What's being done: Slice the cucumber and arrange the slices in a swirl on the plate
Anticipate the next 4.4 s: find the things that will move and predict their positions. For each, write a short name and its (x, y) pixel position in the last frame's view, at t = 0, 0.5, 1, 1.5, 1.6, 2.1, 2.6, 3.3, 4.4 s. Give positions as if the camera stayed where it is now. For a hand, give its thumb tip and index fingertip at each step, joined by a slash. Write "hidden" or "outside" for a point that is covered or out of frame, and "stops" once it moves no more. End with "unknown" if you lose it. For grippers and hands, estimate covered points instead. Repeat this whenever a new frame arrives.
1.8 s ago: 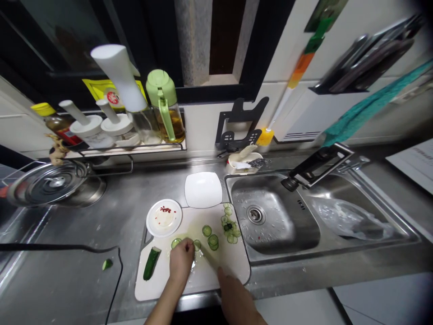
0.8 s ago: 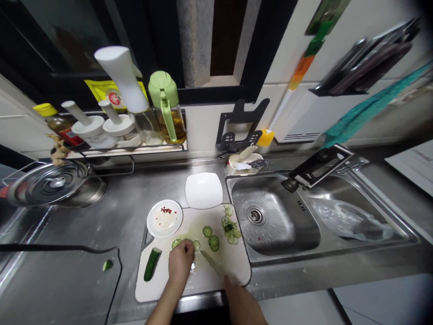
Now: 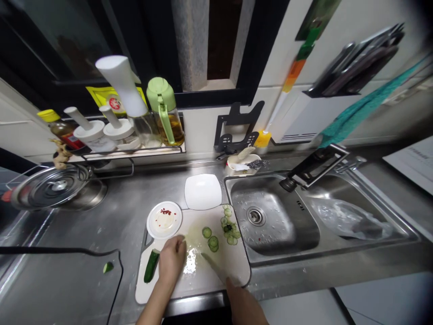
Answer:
cucumber slice: (206, 232) (206, 232) (207, 232) (207, 233) (207, 233) (205, 234) (196, 251) (196, 250) (178, 245)
left hand: (182, 242)/(184, 239) (202, 233)/(206, 230) (213, 223)/(216, 220) (204, 231)/(206, 230) (204, 233)/(206, 233) (202, 234)/(204, 236) (190, 250)/(194, 251) (188, 250)/(194, 252) (173, 245)/(176, 242)

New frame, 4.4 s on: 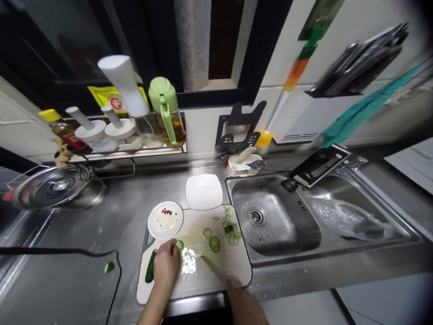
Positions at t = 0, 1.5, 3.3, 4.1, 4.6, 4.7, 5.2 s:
cucumber slice: (208, 233) (198, 249) hidden (177, 245) stops
cucumber slice: hidden (214, 243) (214, 243) (216, 242) (203, 243) (200, 245) (197, 248)
left hand: (175, 245)/(178, 242) (191, 249)/(196, 250) (188, 242)/(191, 239) (212, 243)/(214, 241) (197, 243)/(199, 245) (194, 245)/(196, 246) (191, 247)/(195, 248)
right hand: (227, 294)/(225, 287) (233, 291)/(221, 275) (213, 263)/(215, 251) (244, 305)/(228, 287) (242, 302)/(228, 285) (243, 301)/(228, 283) (236, 287)/(222, 274)

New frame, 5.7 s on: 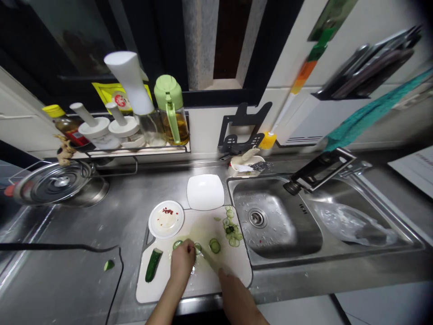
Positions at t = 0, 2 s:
kitchen knife: (213, 265) (217, 273)
cucumber slice: (198, 248) (178, 247)
left hand: (190, 248)/(195, 249) (204, 242)/(206, 244)
right hand: (232, 286)/(219, 272) (229, 301)/(222, 285)

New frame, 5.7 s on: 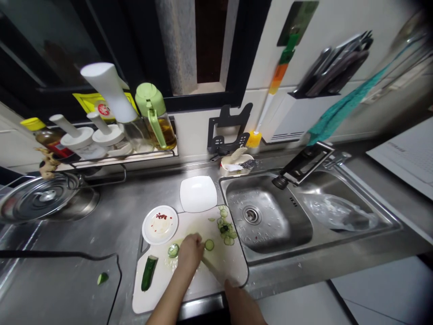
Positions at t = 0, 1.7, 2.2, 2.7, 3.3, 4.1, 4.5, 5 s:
kitchen knife: hidden (205, 261) (206, 264) (208, 269) (208, 271) (235, 244) (228, 242) (228, 242)
cucumber slice: (210, 245) (195, 248) (195, 248) (192, 247) (174, 249) stops
left hand: (199, 245)/(200, 245) (188, 247)/(191, 249) (188, 247)/(192, 248) (185, 247)/(188, 250) (167, 250)/(170, 251) (175, 253)/(178, 255) (178, 254)/(182, 256) (184, 240)/(186, 235)

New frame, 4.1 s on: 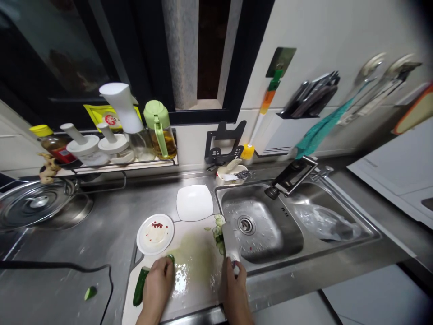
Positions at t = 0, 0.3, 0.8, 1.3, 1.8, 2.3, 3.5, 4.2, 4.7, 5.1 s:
white square plate: (195, 203) (195, 203) (195, 203) (195, 201) (196, 201) (198, 235) (200, 262) stops
cucumber slice: (170, 259) (170, 259) (170, 259) (170, 259) (170, 259) (170, 259) (170, 259) (170, 259) (170, 259) (192, 258)
left hand: (170, 263)/(173, 265) (173, 264)/(176, 267) (179, 249)/(182, 244) (182, 213)/(181, 212) (182, 211)/(180, 210) (181, 251)/(179, 243) (180, 282)/(177, 271) (162, 263)/(162, 255) (163, 262)/(166, 265) (189, 257)/(189, 260)
right hand: (231, 282)/(225, 258) (227, 278)/(222, 257) (228, 271)/(224, 256) (214, 205)/(212, 204) (215, 204)/(211, 203) (224, 239)/(216, 234) (229, 266)/(221, 261) (226, 267)/(222, 255) (227, 266)/(224, 255) (201, 256)/(197, 250)

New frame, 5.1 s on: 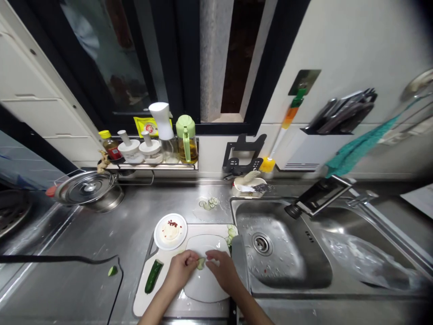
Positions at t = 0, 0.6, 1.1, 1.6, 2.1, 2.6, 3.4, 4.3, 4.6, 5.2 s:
cucumber slice: (201, 263) (206, 259) (208, 251) (207, 245) stops
cucumber slice: hidden (178, 259) (178, 259) (178, 259) (178, 259) (178, 259) hidden (180, 259) (185, 259) (204, 258)
left hand: (198, 259)/(198, 263) (205, 248)/(203, 260) (203, 248)/(205, 248) (202, 240)/(204, 242) (202, 240)/(206, 242) (202, 238)/(205, 239) (181, 242)/(184, 239) (174, 260)/(177, 261) (182, 258)/(181, 262) (204, 248)/(201, 262)
right hand: (210, 262)/(207, 255) (211, 257)/(210, 261) (214, 253)/(211, 258) (215, 248)/(214, 244) (213, 250)/(210, 252) (211, 257)/(206, 253) (219, 261)/(211, 257) (217, 272)/(210, 270) (209, 265)/(203, 263) (210, 255)/(209, 260)

